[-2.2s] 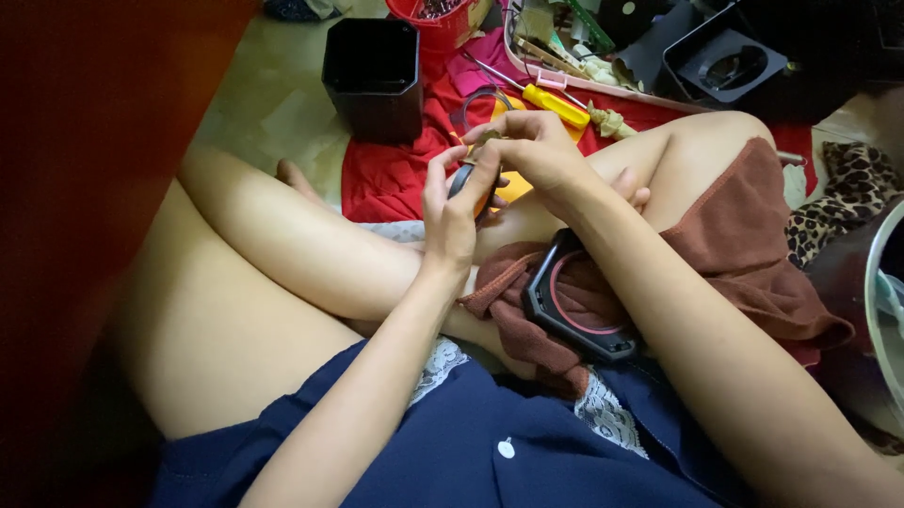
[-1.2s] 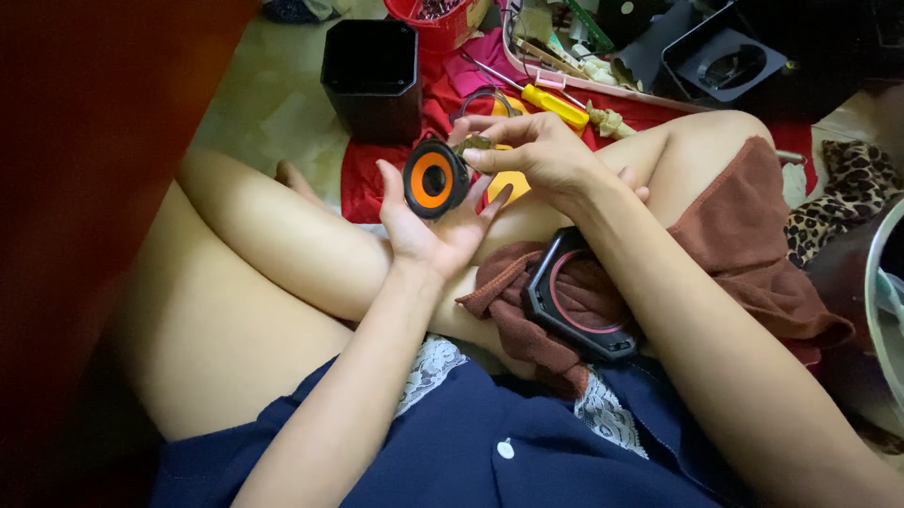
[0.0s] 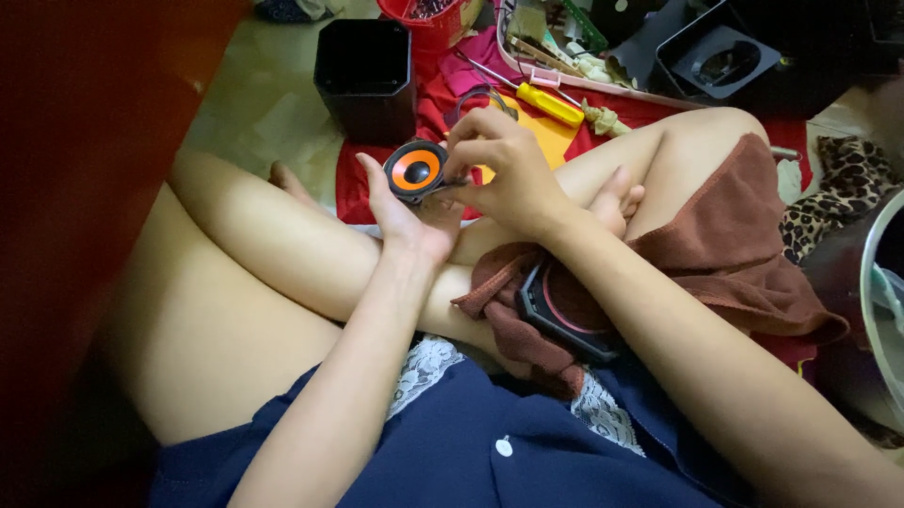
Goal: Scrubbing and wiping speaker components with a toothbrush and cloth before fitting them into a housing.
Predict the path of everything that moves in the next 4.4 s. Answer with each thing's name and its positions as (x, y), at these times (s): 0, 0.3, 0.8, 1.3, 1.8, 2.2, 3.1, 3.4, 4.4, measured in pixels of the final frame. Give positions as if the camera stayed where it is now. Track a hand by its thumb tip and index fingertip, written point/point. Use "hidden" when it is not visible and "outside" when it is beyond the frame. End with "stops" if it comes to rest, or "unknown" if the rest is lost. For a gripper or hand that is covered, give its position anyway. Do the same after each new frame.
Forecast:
small piece of sandpaper: (444, 199) (444, 200) (429, 192) (435, 187) (440, 206) (438, 190) (440, 191) (441, 183) (447, 146)
left hand: (355, 154)/(424, 154) (356, 156)/(420, 158) (351, 146)/(401, 158) (397, 157)/(424, 158) (407, 160)/(426, 171) (400, 157)/(419, 174) (385, 147)/(423, 169) (390, 140)/(421, 167) (405, 149)/(436, 158)
right hand: (436, 191)/(446, 183) (442, 186)/(450, 180) (438, 192)/(447, 183) (439, 185)/(439, 172) (449, 202)/(443, 188) (446, 193)/(446, 177) (446, 191)/(448, 166) (446, 189)/(446, 152) (455, 146)/(455, 130)

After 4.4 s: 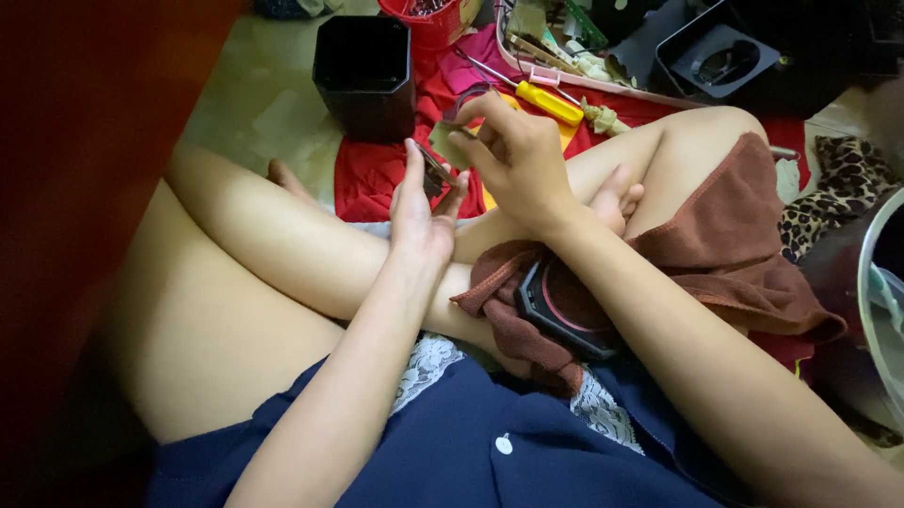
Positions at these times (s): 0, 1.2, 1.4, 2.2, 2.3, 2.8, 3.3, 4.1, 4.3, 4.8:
small speaker driver with orange cone: (434, 169) (469, 171) (464, 170) (497, 194) (498, 193) (503, 196) (495, 185) (490, 176) (495, 178) (514, 203)
small piece of sandpaper: (449, 143) (468, 140) (466, 141) (496, 181) (500, 179) (503, 183) (503, 149) (505, 144) (511, 149) (487, 181)
left hand: (407, 147)/(438, 156) (508, 193)/(467, 154) (507, 197)/(465, 148) (534, 227)/(491, 168) (534, 230)/(490, 169) (535, 227)/(481, 151) (532, 204)/(461, 137) (525, 200)/(451, 135) (523, 207)/(461, 144) (543, 240)/(471, 143)
right hand: (458, 143)/(458, 126) (479, 128)/(474, 119) (476, 137)/(477, 126) (485, 171)/(490, 166) (490, 166)/(498, 164) (488, 170)/(490, 166) (498, 154)/(500, 147) (508, 139)/(510, 136) (513, 138)/(509, 134) (480, 183)/(488, 168)

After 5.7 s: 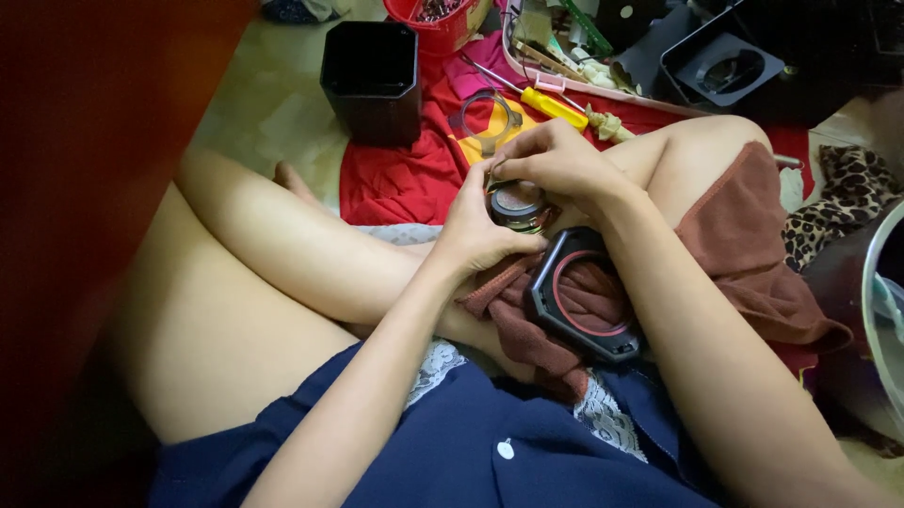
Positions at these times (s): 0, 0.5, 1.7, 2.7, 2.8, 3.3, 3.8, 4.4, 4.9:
small speaker driver with orange cone: (518, 205) (516, 207) (519, 209) (495, 192) (495, 192) (486, 191) (514, 170) (505, 168) (510, 176)
small piece of sandpaper: (494, 181) hidden (495, 177) (496, 184) (495, 183) (484, 184) (506, 139) stops
left hand: (549, 241)/(512, 161) (548, 239)/(505, 157) (549, 239)/(505, 157) (525, 216)/(488, 172) (523, 217)/(488, 175) (528, 220)/(477, 170) (503, 177)/(509, 170) (513, 190)/(508, 167) (517, 205)/(489, 153)
right hand: (494, 176)/(492, 167) (483, 178)/(481, 177) (483, 182)/(491, 174) (482, 204)/(470, 186) (480, 203)/(470, 183) (483, 202)/(476, 173) (497, 148)/(508, 123) (492, 144)/(496, 126) (492, 148)/(491, 131)

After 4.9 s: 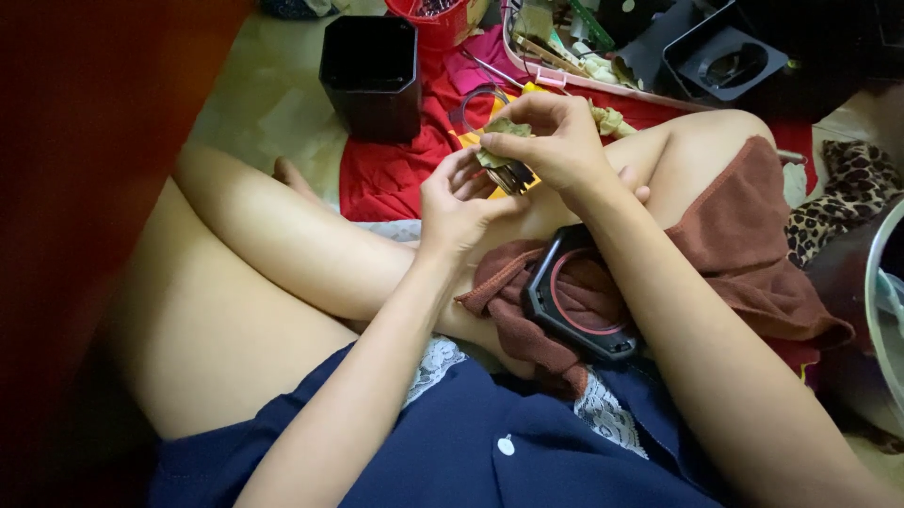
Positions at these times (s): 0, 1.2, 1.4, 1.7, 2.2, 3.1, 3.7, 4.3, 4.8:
small speaker driver with orange cone: (510, 172) (511, 164) (502, 155) (488, 145) (469, 136) (474, 146) (511, 167) (526, 171) (506, 155)
small piece of sandpaper: (503, 138) (515, 136) (515, 131) (512, 122) (509, 128) (498, 129) (503, 131) stops
left hand: (517, 202)/(489, 149) (537, 203)/(483, 136) (526, 192)/(473, 136) (498, 163)/(471, 143) (461, 153)/(472, 144) (475, 158)/(458, 155) (531, 199)/(481, 148) (530, 202)/(511, 140) (539, 187)/(480, 128)
right hand: (492, 144)/(491, 127) (507, 121)/(509, 123) (509, 117)/(510, 119) (504, 111)/(506, 116) (506, 126)/(513, 114) (489, 137)/(489, 106) (500, 137)/(498, 126) (501, 132)/(506, 128) (493, 103)/(496, 128)

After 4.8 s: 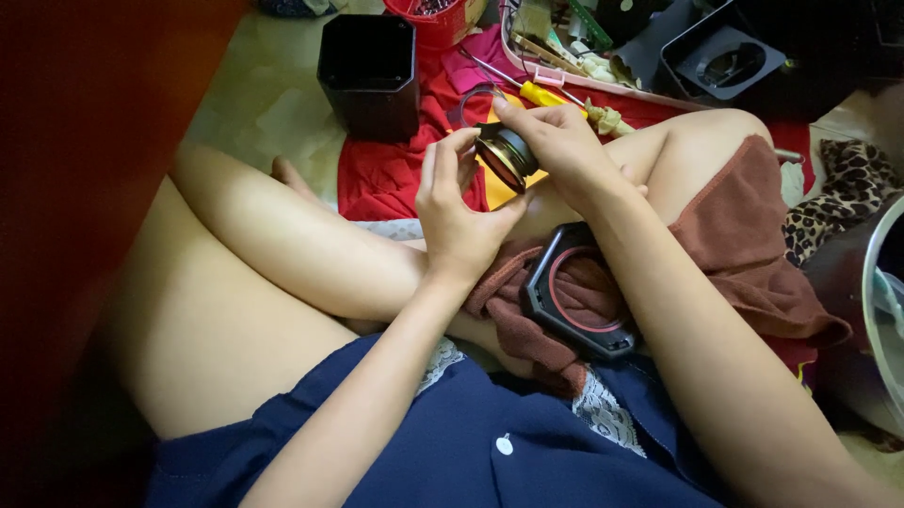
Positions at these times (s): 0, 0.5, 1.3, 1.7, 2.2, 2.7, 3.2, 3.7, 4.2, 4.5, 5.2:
small speaker driver with orange cone: (506, 155) (504, 151) (475, 147) (465, 153) (475, 159) (458, 157) (464, 159) (490, 162) (493, 157) (493, 164) (500, 167)
small piece of sandpaper: (506, 128) (496, 124) (515, 157) (510, 163) (503, 115) (474, 132) (475, 134) hidden hidden hidden hidden
left hand: (539, 188)/(480, 128) (538, 186)/(477, 128) (512, 172)/(436, 131) (501, 175)/(429, 138) (501, 187)/(444, 140) (487, 174)/(427, 146) (494, 173)/(435, 142) (520, 186)/(464, 134) (525, 184)/(462, 127) (527, 191)/(468, 135) (530, 192)/(474, 131)
right hand: (493, 104)/(496, 129) (498, 102)/(498, 122) (501, 121)/(498, 139) (502, 129)/(502, 148) (518, 89)/(501, 109) (474, 145)/(469, 133) (472, 146)/(462, 138) (483, 123)/(470, 128) (492, 108)/(498, 151) (483, 116)/(491, 127) (478, 130)/(502, 168)

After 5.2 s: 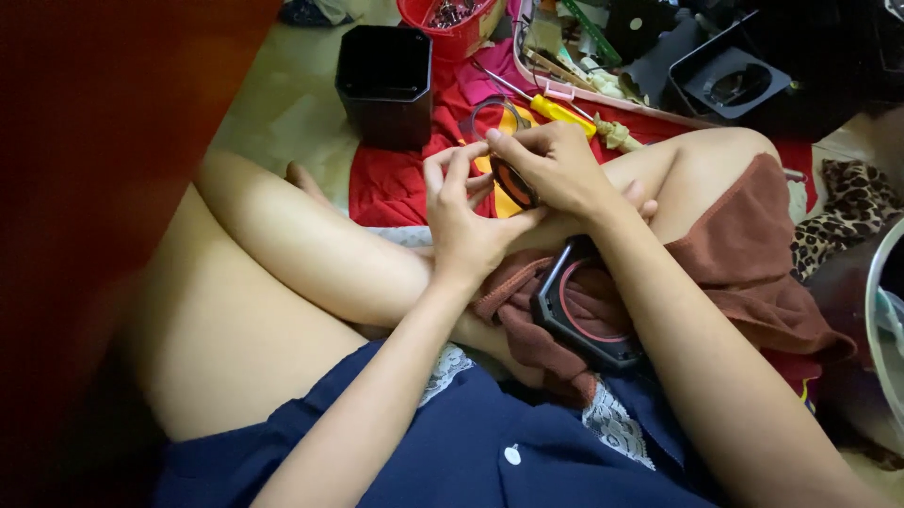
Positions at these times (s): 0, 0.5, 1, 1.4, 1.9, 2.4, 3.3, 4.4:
small speaker driver with orange cone: (514, 179) (513, 174) (512, 169) (512, 172) (517, 183) (494, 177) (536, 75) (525, 55)
small piece of sandpaper: hidden hidden hidden hidden hidden (525, 176) (703, 147) (719, 163)
left hand: (543, 204)/(490, 143) (534, 202)/(499, 136) (532, 198)/(504, 130) (520, 209)/(509, 129) (520, 221)/(506, 139) (510, 213)/(477, 147) (506, 109)/(544, 63) (485, 49)/(552, 46)
right hand: (493, 141)/(516, 179) (503, 130)/(532, 182) (498, 134)/(517, 168) (499, 140)/(516, 171) (501, 140)/(522, 181) (514, 155)/(511, 174) (715, 129)/(723, 128) (732, 141)/(737, 140)

